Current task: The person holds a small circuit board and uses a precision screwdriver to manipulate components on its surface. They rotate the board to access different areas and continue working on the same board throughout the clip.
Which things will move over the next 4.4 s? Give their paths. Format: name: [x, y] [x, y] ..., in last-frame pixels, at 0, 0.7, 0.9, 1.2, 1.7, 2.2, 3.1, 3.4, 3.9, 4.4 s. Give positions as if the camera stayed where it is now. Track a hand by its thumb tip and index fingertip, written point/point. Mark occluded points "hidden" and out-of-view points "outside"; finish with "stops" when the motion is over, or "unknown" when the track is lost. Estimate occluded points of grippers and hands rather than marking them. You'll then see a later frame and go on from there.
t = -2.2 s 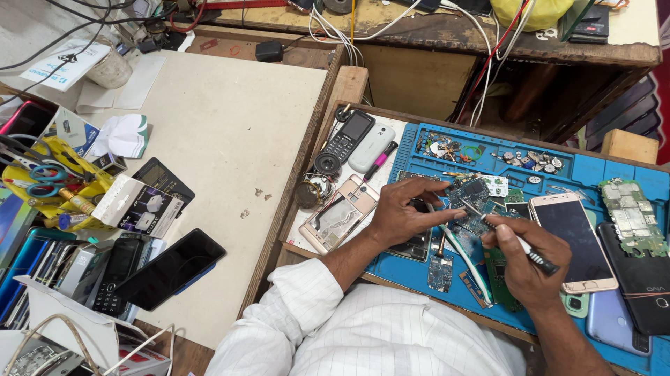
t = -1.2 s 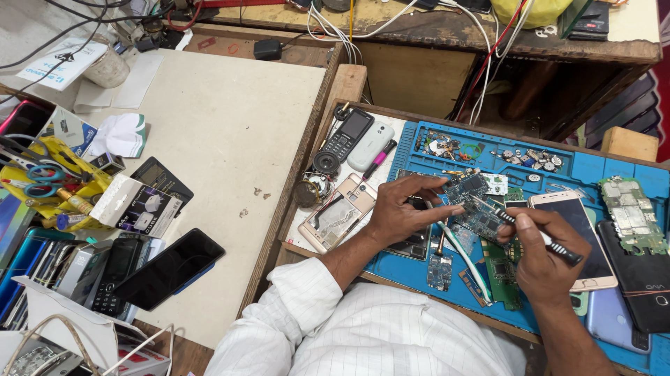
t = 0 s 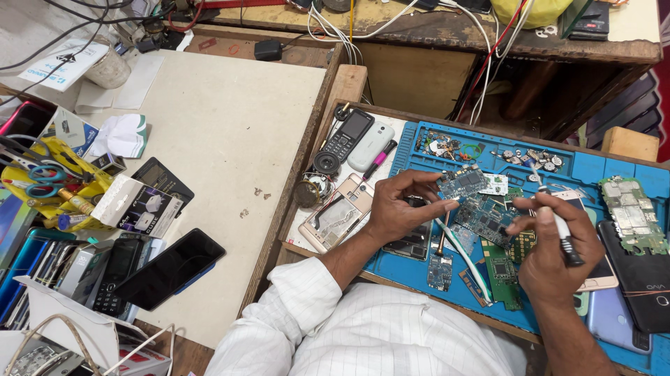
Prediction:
small dark blue circuit board: [463, 183] [473, 206] stops
black and white precision screwdriver: [560, 226] [528, 219] [532, 217] [530, 220] [532, 220] [535, 222] [537, 221] [539, 220] [537, 223] [540, 216]
left hand: [446, 208]/[440, 182] [449, 220]/[451, 194] [450, 222]/[451, 195] [450, 224]/[453, 193] [451, 224]/[454, 194] [452, 228]/[453, 198] [453, 224]/[458, 193] stops
right hand: [544, 210]/[538, 201] [490, 227]/[511, 198] [491, 227]/[516, 195] [490, 227]/[513, 198] [491, 228]/[515, 199] [494, 225]/[516, 202] [497, 224]/[520, 201] [497, 224]/[521, 201] [498, 223]/[519, 204] [511, 215]/[522, 198]

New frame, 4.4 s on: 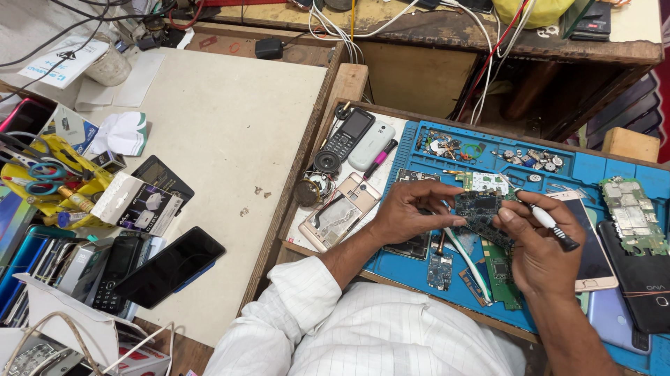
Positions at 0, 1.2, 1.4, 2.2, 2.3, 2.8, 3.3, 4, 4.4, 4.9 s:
small dark blue circuit board: [478, 205] [478, 211] [477, 211] [476, 205] [476, 206] [474, 211] [462, 188] [466, 198] [463, 197] [462, 194]
black and white precision screwdriver: [540, 215] [534, 221] [526, 220] [529, 219] [529, 218] [534, 218] [543, 219] [503, 252] [506, 250] [518, 238]
left hand: [455, 224]/[461, 194] [456, 228]/[464, 201] [454, 227]/[464, 202] [459, 227]/[462, 191] [459, 227]/[460, 192] [460, 231]/[459, 198] [453, 212]/[445, 181] stops
right hand: [511, 214]/[522, 197] [501, 217]/[512, 202] [498, 217]/[503, 202] [498, 216]/[503, 202] [498, 216]/[503, 202] [499, 215]/[511, 201] [527, 211]/[523, 202] [496, 243]/[487, 223] [495, 236]/[483, 220] [511, 223]/[497, 215]

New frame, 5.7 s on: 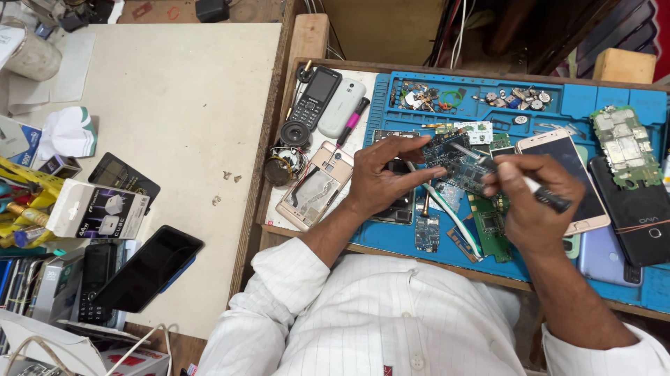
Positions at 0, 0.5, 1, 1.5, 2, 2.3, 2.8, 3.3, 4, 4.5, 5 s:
small dark blue circuit board: [447, 147] [443, 146] [439, 140] [440, 142] [445, 150] [441, 144] [437, 139] [436, 142] [433, 141] [435, 140] [428, 134]
black and white precision screwdriver: [520, 181] [531, 180] [528, 187] [545, 190] [531, 191] [524, 187] [511, 186] [493, 194] [491, 194] [514, 179] [527, 182]
left hand: [437, 176]/[429, 139] [435, 174]/[423, 137] [431, 169]/[418, 132] [431, 170]/[419, 131] [433, 178]/[425, 138] [431, 170]/[423, 130] [429, 166]/[419, 128] [427, 168]/[418, 130] [426, 167]/[416, 131] [424, 165]/[418, 130] [415, 158]/[407, 120]
right hand: [506, 165]/[502, 162] [513, 162]/[507, 163] [509, 170]/[505, 172] [528, 173]/[522, 172] [510, 177]/[509, 172] [505, 170]/[503, 169] [491, 174]/[498, 166] [471, 188]/[483, 171] [469, 187]/[479, 171] [494, 170]/[494, 160] [508, 173]/[506, 166]

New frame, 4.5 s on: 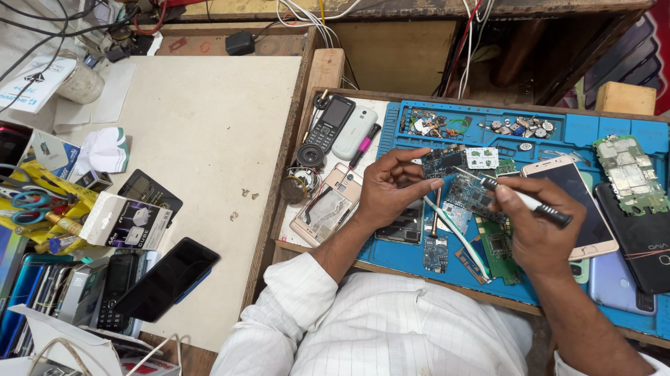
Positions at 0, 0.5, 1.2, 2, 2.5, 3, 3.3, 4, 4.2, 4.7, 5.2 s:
small dark blue circuit board: [444, 162] [437, 155] [438, 158] [457, 189] [458, 190] [456, 190] [455, 193] [454, 193] [458, 196] [434, 211] [430, 218]
black and white precision screwdriver: [521, 200] [534, 202] [519, 208] [519, 186] [510, 199] [500, 200] [490, 202] [498, 207] [502, 208] [479, 219] [470, 225]
left hand: [433, 186]/[428, 152] [425, 178]/[417, 143] [428, 179]/[422, 144] [440, 203]/[447, 165] [441, 199]/[450, 164] [435, 191]/[438, 184] [435, 189]/[439, 184] [432, 191]/[441, 173] [434, 196]/[441, 173] [442, 266]/[455, 151] [429, 272]/[433, 142]
right hand: [502, 190]/[501, 182] [515, 193]/[513, 187] [501, 200]/[497, 188] [482, 204]/[501, 181] [477, 205]/[487, 191] [468, 209]/[478, 193] [468, 204]/[470, 193] [476, 200]/[469, 200] [481, 200]/[474, 201] [458, 221]/[456, 214] [448, 230]/[446, 219]

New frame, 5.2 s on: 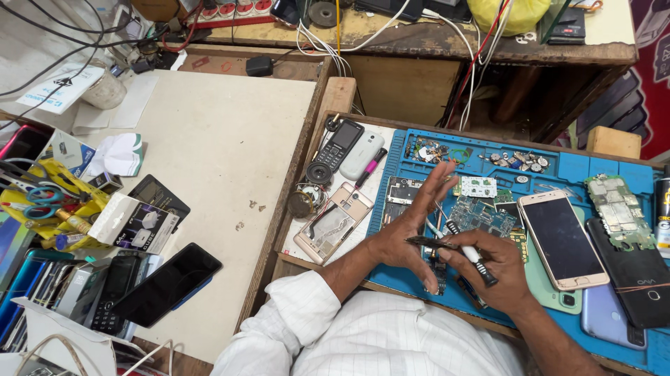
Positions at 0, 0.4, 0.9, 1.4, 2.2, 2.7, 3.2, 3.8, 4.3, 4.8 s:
small dark blue circuit board: [429, 242] [431, 240] [435, 234] [438, 232] [438, 235] [438, 236] [451, 222] [466, 213] stops
black and white precision screwdriver: [468, 251] [468, 250] [473, 246] [476, 246] [477, 246] [478, 246] [489, 239] [505, 229] [497, 231] [503, 230]
left hand: [428, 295]/[436, 169] [424, 287]/[434, 164] [427, 284]/[435, 160] [436, 285]/[434, 163] [442, 288]/[437, 166] [441, 290]/[443, 169] [447, 281]/[429, 159] [454, 236]/[454, 200] [442, 211]/[440, 212] [450, 221]/[439, 224]
right hand: [447, 255]/[445, 244] [447, 257]/[444, 250] [452, 251]/[450, 242] [453, 249]/[453, 241] [457, 249]/[457, 239] [457, 250]/[454, 243] [467, 239]/[465, 233] [484, 226]/[482, 225] [477, 230]/[473, 227] [483, 227]/[478, 222]

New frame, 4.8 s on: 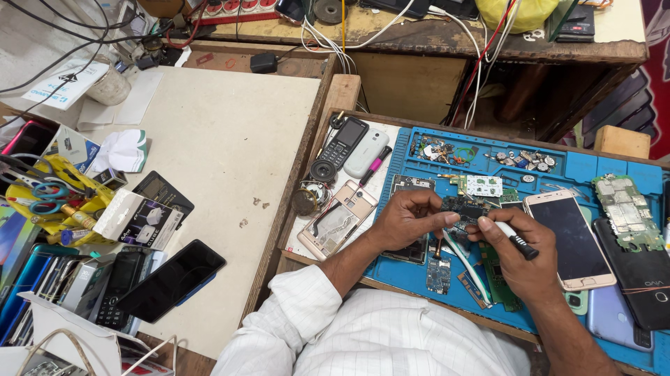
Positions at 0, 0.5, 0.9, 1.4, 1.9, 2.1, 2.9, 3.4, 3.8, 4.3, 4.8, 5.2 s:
small dark blue circuit board: [465, 212] [471, 213] [464, 212] [457, 212] [468, 209] [464, 214] [455, 220] [461, 218] [463, 220] [452, 193] [450, 186] [417, 163]
black and white precision screwdriver: [505, 230] [512, 232] [508, 236] [496, 244] [518, 235] [512, 236] [498, 244] [513, 248] [517, 248] [535, 246] [525, 247] [490, 248]
left hand: [451, 220]/[441, 223] [443, 214]/[446, 220] [440, 208]/[444, 216] [440, 214]/[450, 215] [436, 215]/[452, 209] [443, 230]/[448, 219] [445, 244]/[447, 200] [443, 234]/[447, 195] [444, 240]/[448, 197] [443, 214]/[438, 180] [439, 208]/[434, 179] [412, 180]/[400, 160]
right hand: [485, 226]/[480, 221] [489, 225]/[484, 220] [486, 231]/[480, 225] [465, 245]/[471, 235] [495, 223]/[490, 220] [489, 222]/[481, 224] [476, 233]/[468, 238] [491, 238]/[481, 242] [493, 241]/[483, 243] [537, 241]/[522, 215] [513, 234]/[496, 220] [503, 268]/[475, 232]

